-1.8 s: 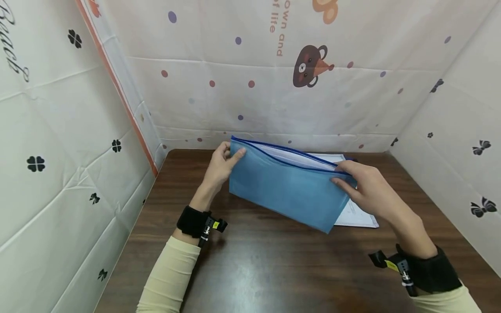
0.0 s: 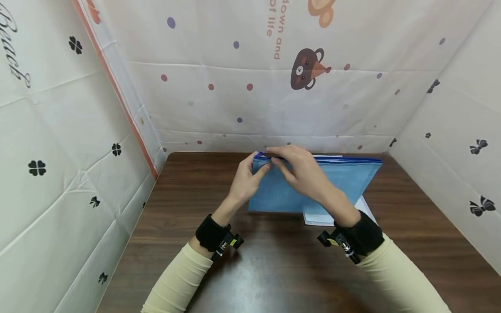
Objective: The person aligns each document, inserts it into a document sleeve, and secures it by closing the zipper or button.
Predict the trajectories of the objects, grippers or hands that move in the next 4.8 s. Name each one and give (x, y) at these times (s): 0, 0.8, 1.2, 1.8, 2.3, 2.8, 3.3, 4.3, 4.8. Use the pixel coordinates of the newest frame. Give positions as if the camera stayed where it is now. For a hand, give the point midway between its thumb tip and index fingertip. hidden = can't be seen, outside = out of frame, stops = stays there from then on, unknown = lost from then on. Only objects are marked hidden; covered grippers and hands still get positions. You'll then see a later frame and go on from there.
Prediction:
blue mesh zipper document sleeve: (313, 185) (313, 185) (313, 185) (309, 186) (307, 186) (308, 185) (302, 183) (299, 182) (297, 181)
left hand: (274, 162) (272, 165) (273, 162) (273, 161) (271, 162) (270, 162) (266, 159) (261, 157) (258, 156)
right hand: (271, 155) (263, 159) (263, 156) (265, 157) (276, 154) (281, 152) (291, 151) (308, 153) (314, 154)

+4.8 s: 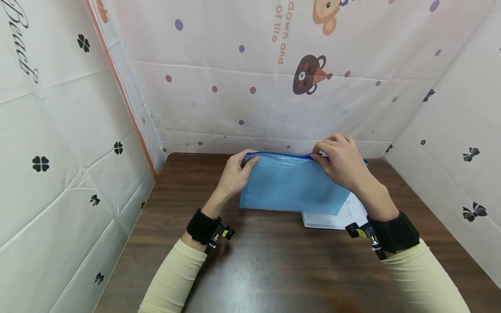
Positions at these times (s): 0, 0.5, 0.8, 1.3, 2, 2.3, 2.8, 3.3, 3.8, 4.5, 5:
blue mesh zipper document sleeve: (299, 183) (296, 182) (295, 181) (293, 179) (292, 179) (291, 178) (289, 177) (289, 174) (284, 179) (281, 146) (282, 141)
left hand: (261, 158) (258, 156) (256, 155) (253, 154) (250, 154) (249, 153) (245, 151) (248, 147) (255, 150) (225, 132) (247, 145)
right hand: (317, 156) (322, 156) (325, 155) (334, 155) (352, 156) (358, 157) (370, 158) (355, 146) (313, 159) (329, 154) (323, 161)

